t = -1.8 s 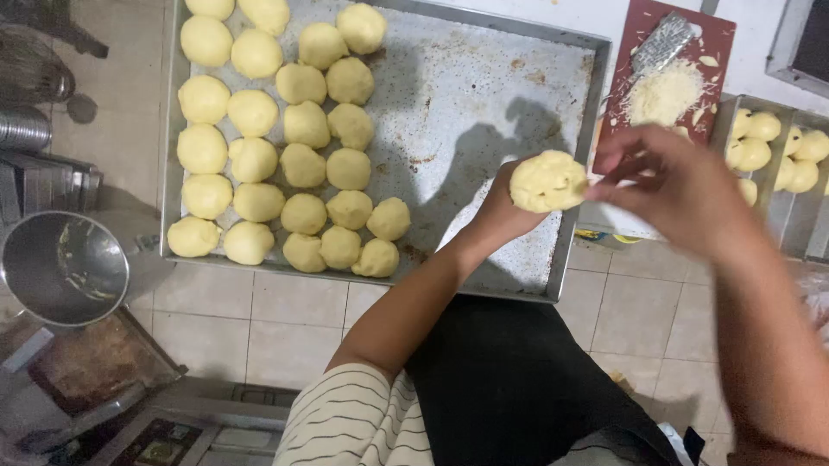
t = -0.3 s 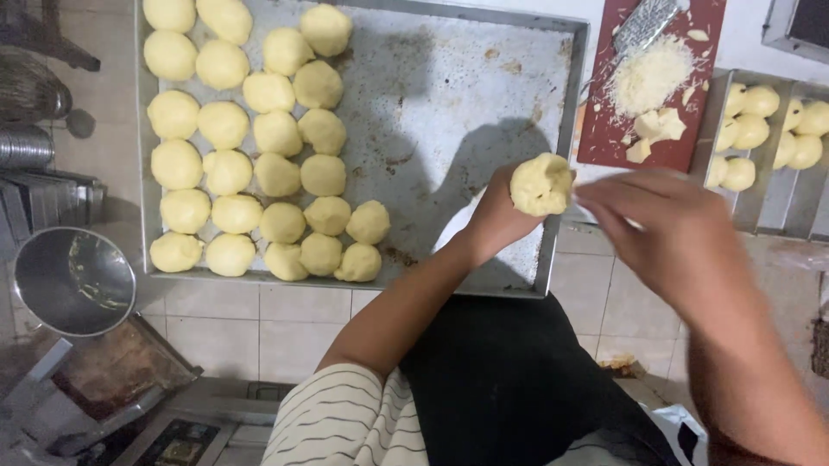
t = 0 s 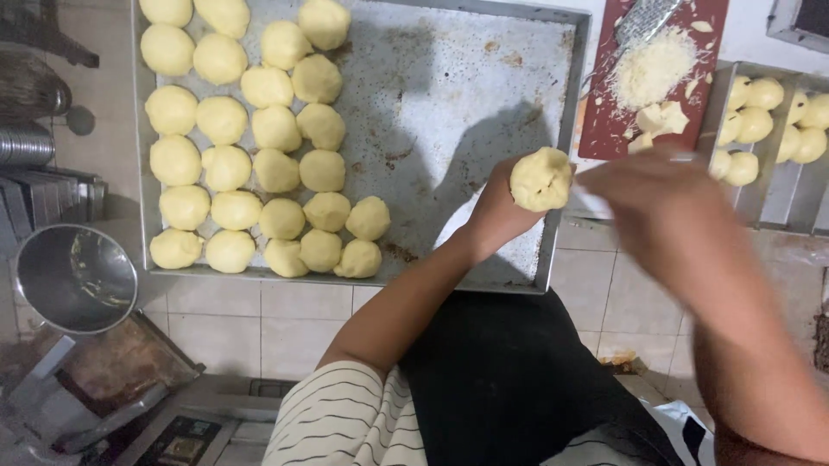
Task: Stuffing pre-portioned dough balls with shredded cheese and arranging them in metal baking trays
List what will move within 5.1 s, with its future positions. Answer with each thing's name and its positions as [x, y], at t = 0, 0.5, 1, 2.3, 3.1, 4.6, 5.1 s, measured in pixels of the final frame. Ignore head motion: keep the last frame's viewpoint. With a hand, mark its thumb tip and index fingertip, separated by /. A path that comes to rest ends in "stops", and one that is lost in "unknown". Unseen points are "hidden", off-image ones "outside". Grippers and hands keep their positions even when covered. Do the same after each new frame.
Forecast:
yellow dough ball: [540, 180] [524, 186] [539, 212] outside outside outside outside
left hand: [564, 189]/[561, 186] [537, 204]/[549, 176] [593, 200]/[576, 196] outside outside outside outside
right hand: [617, 196]/[574, 190] [707, 199]/[710, 180] [793, 210]/[789, 203] outside outside outside outside

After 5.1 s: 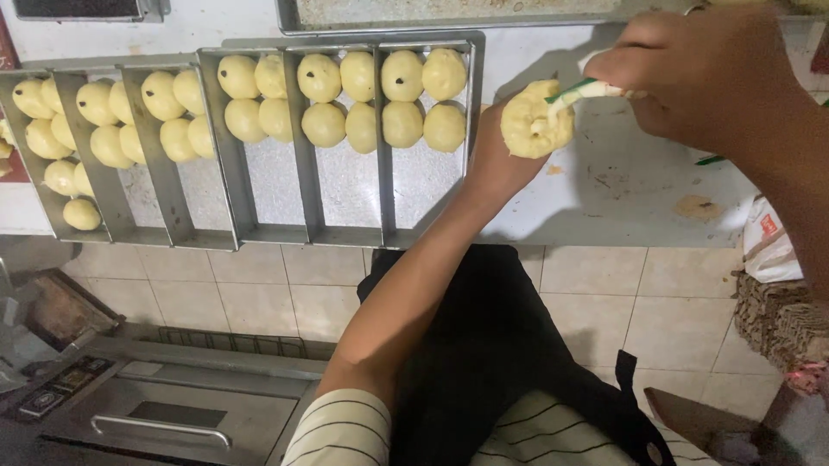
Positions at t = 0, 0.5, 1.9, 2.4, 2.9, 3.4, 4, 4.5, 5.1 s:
yellow dough ball: [536, 120] [533, 116] [519, 110] [512, 105] [330, 216] [72, 304] [64, 215] outside outside
green-edged piping bag: [635, 93] [630, 100] [611, 86] [594, 78] [542, 81] hidden hidden hidden hidden
left hand: [562, 122]/[558, 86] [567, 116]/[561, 88] [545, 113]/[544, 83] [538, 111]/[533, 74] [369, 194]/[354, 201] [85, 277]/[73, 265] [57, 190]/[60, 218] outside outside
right hand: [658, 74]/[601, 72] [643, 83]/[591, 76] [560, 89]/[566, 96] [571, 88]/[581, 77] [504, 74]/[467, 41] [113, 78]/[88, 57] [1, 82]/outside outside outside

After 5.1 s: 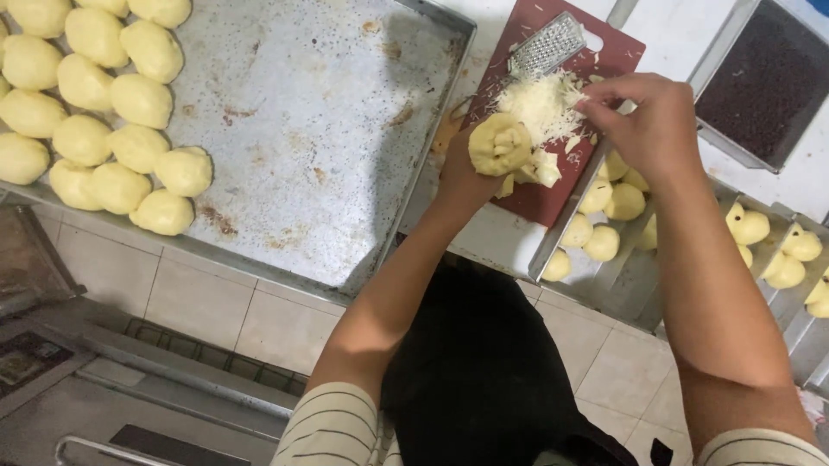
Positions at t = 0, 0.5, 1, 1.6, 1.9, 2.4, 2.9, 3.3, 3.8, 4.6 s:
yellow dough ball: [499, 144] [527, 131] [529, 134] [514, 134] [519, 133] [519, 146] [524, 130] [505, 152] [496, 157] [492, 168]
pinch of shredded cheese: [578, 98] [537, 121] [529, 128] [521, 138] [530, 131] hidden hidden hidden hidden hidden
left hand: [515, 153]/[514, 145] [538, 144]/[540, 136] [543, 152]/[536, 108] [539, 142]/[536, 132] [543, 148]/[543, 115] [551, 157]/[540, 112] [471, 99]/[521, 91] [500, 110]/[539, 103] [477, 105]/[542, 113] [469, 115]/[528, 107]
right hand: [580, 103]/[585, 92] [535, 122]/[541, 116] [551, 139]/[547, 126] [530, 143]/[526, 140] [524, 131]/[526, 125] [545, 155]/[520, 127] [539, 139]/[548, 121] [518, 210]/[488, 118] [499, 196]/[483, 143] [511, 209]/[477, 135]

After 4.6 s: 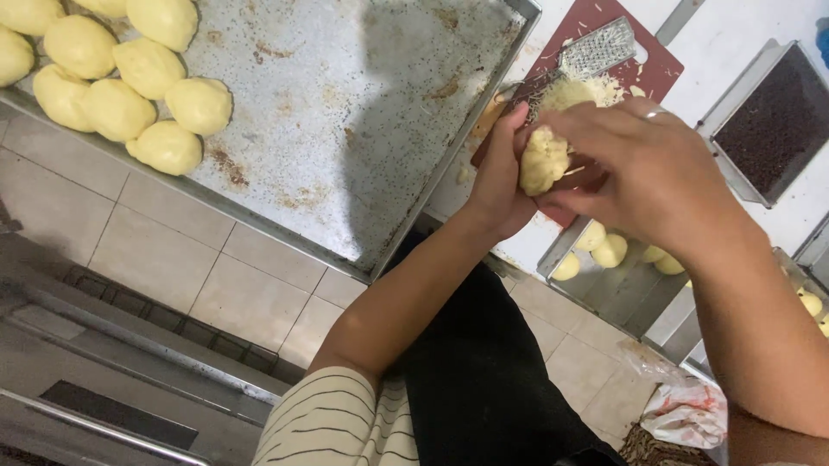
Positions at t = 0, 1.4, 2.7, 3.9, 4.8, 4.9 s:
yellow dough ball: [544, 160] [539, 162] [524, 187] [523, 201] [508, 196] [511, 197]
left hand: [528, 104]/[591, 106] [515, 112]/[578, 100] [499, 124]/[568, 124] [520, 141]/[579, 126] [495, 144]/[557, 131] [499, 143]/[565, 134]
right hand: [557, 205]/[543, 124] [539, 199]/[536, 145] [558, 214]/[538, 192] [536, 223]/[520, 205] [530, 232]/[532, 192] [514, 243]/[507, 181]

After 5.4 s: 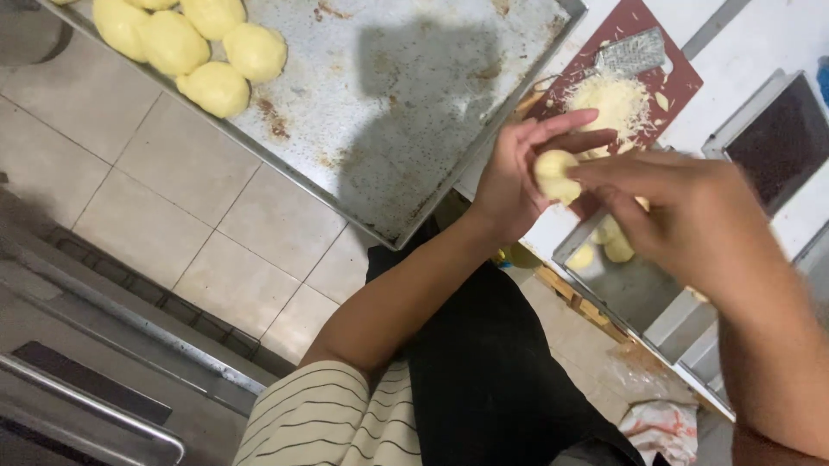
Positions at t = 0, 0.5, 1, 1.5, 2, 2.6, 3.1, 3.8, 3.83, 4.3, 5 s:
yellow dough ball: [557, 176] [547, 181] [539, 180] [550, 179] [543, 171] [556, 178] [544, 181] [537, 171] [538, 172] [544, 174] [549, 166]
left hand: [536, 119]/[596, 115] [548, 126]/[603, 119] [527, 115]/[595, 103] [567, 129]/[615, 109] [529, 114]/[590, 92] [550, 125]/[611, 111] [533, 124]/[581, 99] [538, 122]/[582, 98] [535, 121]/[581, 98] [538, 110]/[584, 85] [538, 120]/[590, 84]
right hand: [596, 200]/[567, 172] [562, 190]/[556, 180] [561, 198]/[550, 181] [575, 215]/[550, 154] [570, 186]/[557, 165] [560, 200]/[550, 162] [570, 212]/[566, 191] [552, 179]/[532, 182] [562, 184]/[541, 180] [561, 189]/[552, 179] [572, 176]/[563, 162]

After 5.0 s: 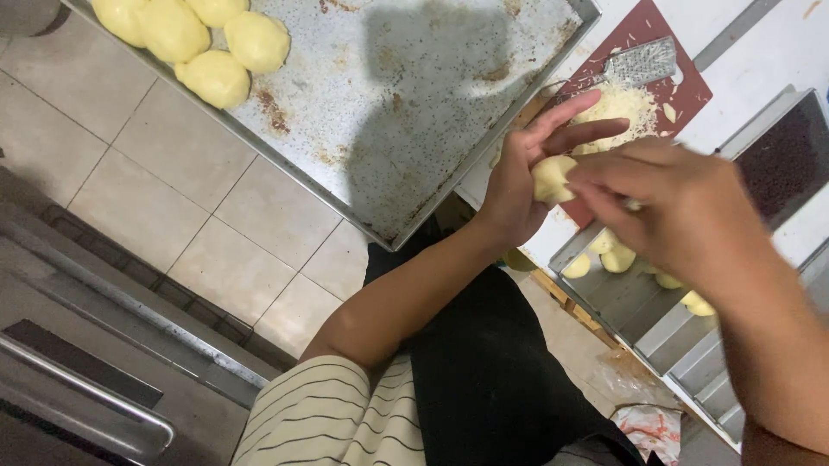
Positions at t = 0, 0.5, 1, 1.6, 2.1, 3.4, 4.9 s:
left hand: [545, 130]/[600, 95] [545, 120]/[593, 85] [536, 129]/[587, 92] [519, 123]/[565, 79] [529, 129]/[582, 76] [535, 104]/[581, 67] [527, 120]/[579, 72]
right hand: [577, 192]/[568, 177] [560, 194]/[559, 170] [565, 211]/[545, 145] [544, 194]/[564, 190] [591, 183]/[580, 162] [597, 188]/[577, 160] [572, 187]/[552, 167]

